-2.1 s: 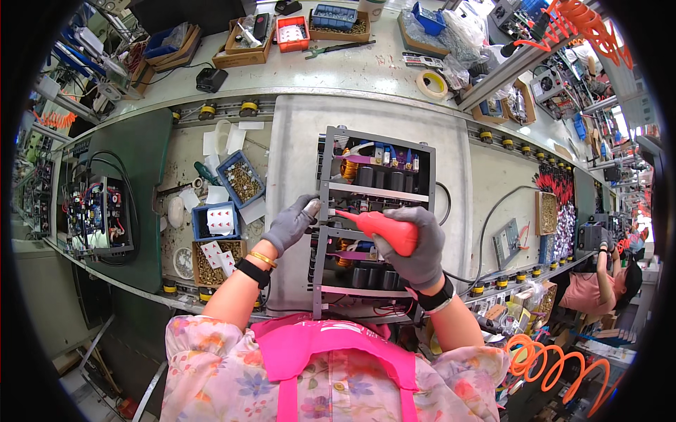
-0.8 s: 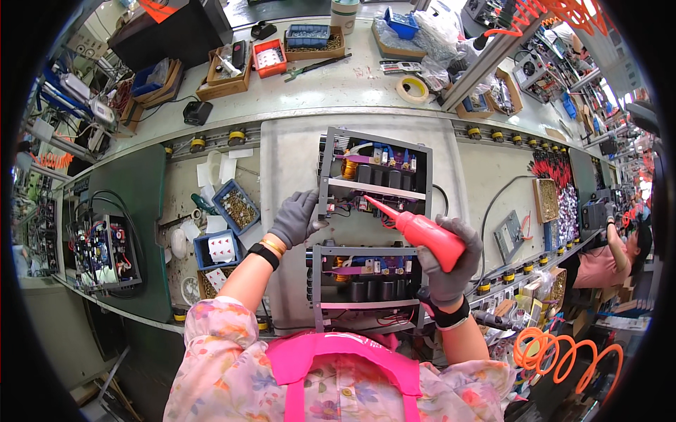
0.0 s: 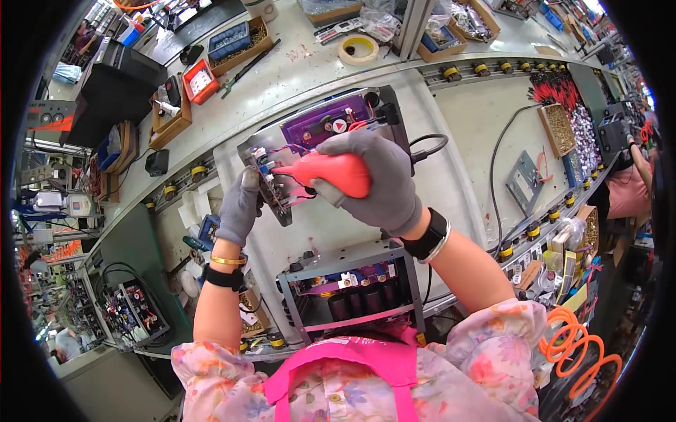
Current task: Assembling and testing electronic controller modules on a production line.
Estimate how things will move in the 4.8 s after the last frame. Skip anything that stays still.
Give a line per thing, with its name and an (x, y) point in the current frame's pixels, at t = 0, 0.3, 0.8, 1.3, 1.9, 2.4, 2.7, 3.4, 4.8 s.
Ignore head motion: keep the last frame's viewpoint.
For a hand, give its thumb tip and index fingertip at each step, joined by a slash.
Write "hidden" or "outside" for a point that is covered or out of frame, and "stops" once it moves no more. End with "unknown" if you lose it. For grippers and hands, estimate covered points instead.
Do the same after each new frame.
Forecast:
red glue bottle: (327, 172) (315, 166) (319, 167) (324, 177) (369, 189) (311, 189) (328, 189) (323, 329) (433, 354)
open controller unit with purple board: (322, 142) (324, 140) (323, 139) (325, 144) (316, 120) stops
left hand: (251, 168)/(266, 180) (246, 164)/(262, 183) (250, 165)/(265, 177) (253, 162)/(265, 173) (217, 159)/(246, 164) (271, 321)/(288, 322) (311, 345)/(301, 320) (323, 347)/(311, 311) (321, 330)/(314, 309)
right hand: (322, 180)/(333, 148) (301, 177)/(313, 142) (304, 176)/(313, 143) (313, 187)/(326, 150) (367, 205)/(375, 169) (317, 195)/(301, 184) (330, 200)/(319, 179) (329, 341)/(325, 335) (429, 357)/(452, 352)

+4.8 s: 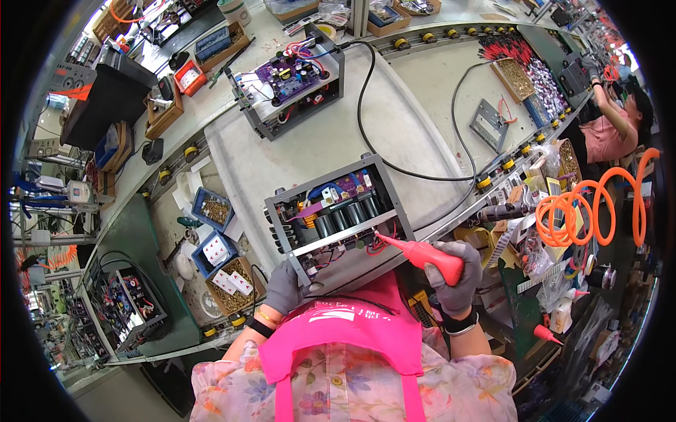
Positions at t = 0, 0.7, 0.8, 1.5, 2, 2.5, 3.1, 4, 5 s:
red glue bottle: (429, 258) (430, 253) (429, 253) (359, 279) (357, 279) (348, 282) (316, 296) (333, 234) (345, 211)
open controller unit with purple board: (338, 219) (336, 220) (336, 220) (342, 218) (343, 220) (344, 221) (345, 219) (328, 185) (327, 183)
left hand: (317, 285)/(307, 260) (309, 284)/(305, 260) (311, 284)/(305, 261) (319, 285)/(306, 258) (320, 285)/(306, 257) (320, 286)/(303, 258) (323, 286)/(305, 257) (271, 221)/(278, 221) (266, 215)/(277, 207)
right hand: (427, 264)/(448, 249) (424, 261)/(445, 245) (424, 260)/(445, 244) (368, 281)/(379, 265) (370, 284)/(378, 267) (364, 285)/(370, 269) (348, 299)/(355, 280) (340, 271)/(355, 253) (335, 263)/(350, 241)

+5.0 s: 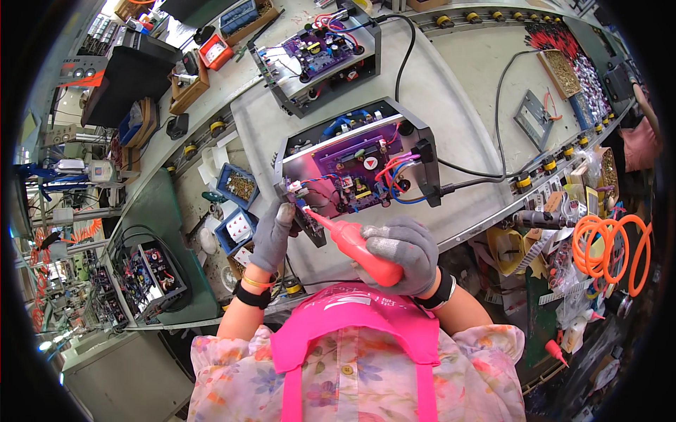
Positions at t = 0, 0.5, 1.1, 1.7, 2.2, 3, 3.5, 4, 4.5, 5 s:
red glue bottle: (359, 248) (355, 249) (356, 227) (448, 245) (527, 296) (537, 296) (545, 295) stops
open controller unit with purple board: (317, 59) (317, 59) (317, 59) (317, 59) (317, 59) (320, 56) (320, 83) (306, 171) (300, 182) (311, 196)
open controller unit with purple board: (357, 169) (355, 167) (325, 127) (325, 138) (325, 148) (353, 143) (394, 162) (407, 128) (411, 127) (406, 135)
left hand: (287, 204)/(301, 192) (286, 199)/(297, 188) (248, 127)/(280, 153) (250, 139)/(281, 148) (220, 137)/(240, 156) (261, 75)/(279, 93) (261, 135)/(296, 134) (316, 247)/(344, 246) (344, 253)/(339, 240) (332, 226)/(336, 224)
right hand: (356, 262)/(373, 246) (355, 265)/(364, 251) (358, 244)/(359, 230) (442, 255)/(467, 241) (546, 296)/(550, 297) (333, 222)/(335, 200) (401, 226)/(413, 209) (452, 189)/(476, 169) (461, 178)/(467, 172) (445, 170)/(456, 172)

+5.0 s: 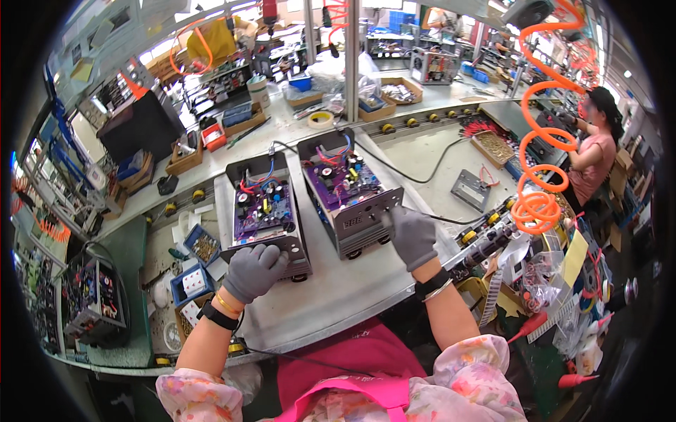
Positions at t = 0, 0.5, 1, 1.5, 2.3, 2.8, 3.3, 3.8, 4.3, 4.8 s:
white and red panel label: hidden hidden hidden hidden hidden (318, 298) (330, 309) (321, 307) (319, 310) (316, 312)
left hand: (279, 263)/(283, 258) (282, 256)/(277, 253) (268, 264)/(276, 253) (260, 261)/(264, 257) (330, 320)/(333, 303) (304, 297)/(313, 295) (319, 303)/(332, 309) (320, 310)/(336, 314) (317, 310)/(331, 325) (314, 313)/(329, 319)
right hand: (381, 217)/(392, 219) (406, 225)/(412, 225) (513, 267)/(518, 256) (513, 267)/(513, 255) (482, 293)/(484, 285) (331, 318)/(328, 297) (344, 329)/(334, 303) (347, 323)/(328, 306) (343, 323)/(329, 306) (339, 326)/(325, 308)

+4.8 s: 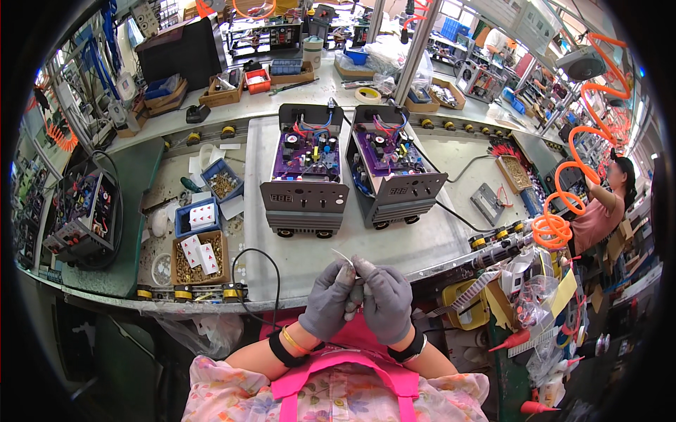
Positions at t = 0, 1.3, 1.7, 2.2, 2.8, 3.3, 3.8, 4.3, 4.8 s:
white and red panel label: (348, 268) (245, 267) (298, 231) (306, 206) (305, 203) (305, 203) (305, 203) (304, 203) (304, 196)
left hand: (347, 267)/(358, 278) (199, 253)/(204, 250) (272, 244)/(276, 242) (274, 213)/(278, 213) (273, 210)/(276, 212) (273, 209)/(277, 210) (272, 208)/(275, 209) (271, 206)/(273, 210) (258, 209)/(250, 197)
right hand: (365, 287)/(360, 265) (413, 236)/(407, 231) (337, 261)/(343, 232) (347, 211)/(341, 214) (346, 208)/(343, 218) (345, 209)/(344, 218) (343, 207)/(345, 220) (341, 206)/(344, 215) (409, 239)/(415, 246)

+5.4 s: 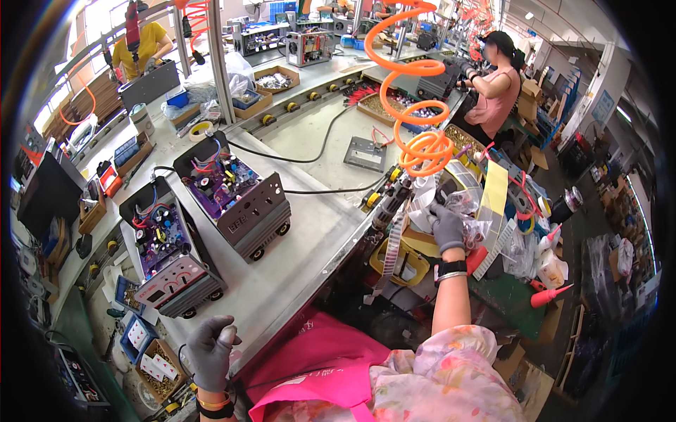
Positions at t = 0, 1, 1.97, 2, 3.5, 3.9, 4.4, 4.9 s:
white and red panel label: hidden (287, 337) (289, 326) (287, 325) (265, 222) (257, 215) stops
left hand: (229, 329)/(229, 321) (258, 296)/(280, 295) (265, 293)/(279, 291) (266, 293)/(278, 291) (241, 246)/(244, 246) (235, 241)/(238, 244) stops
right hand: (430, 218)/(433, 206) (289, 317)/(278, 286) (301, 303)/(279, 284) (299, 302)/(280, 283) (293, 196)/(287, 197) (283, 187)/(280, 191) stops

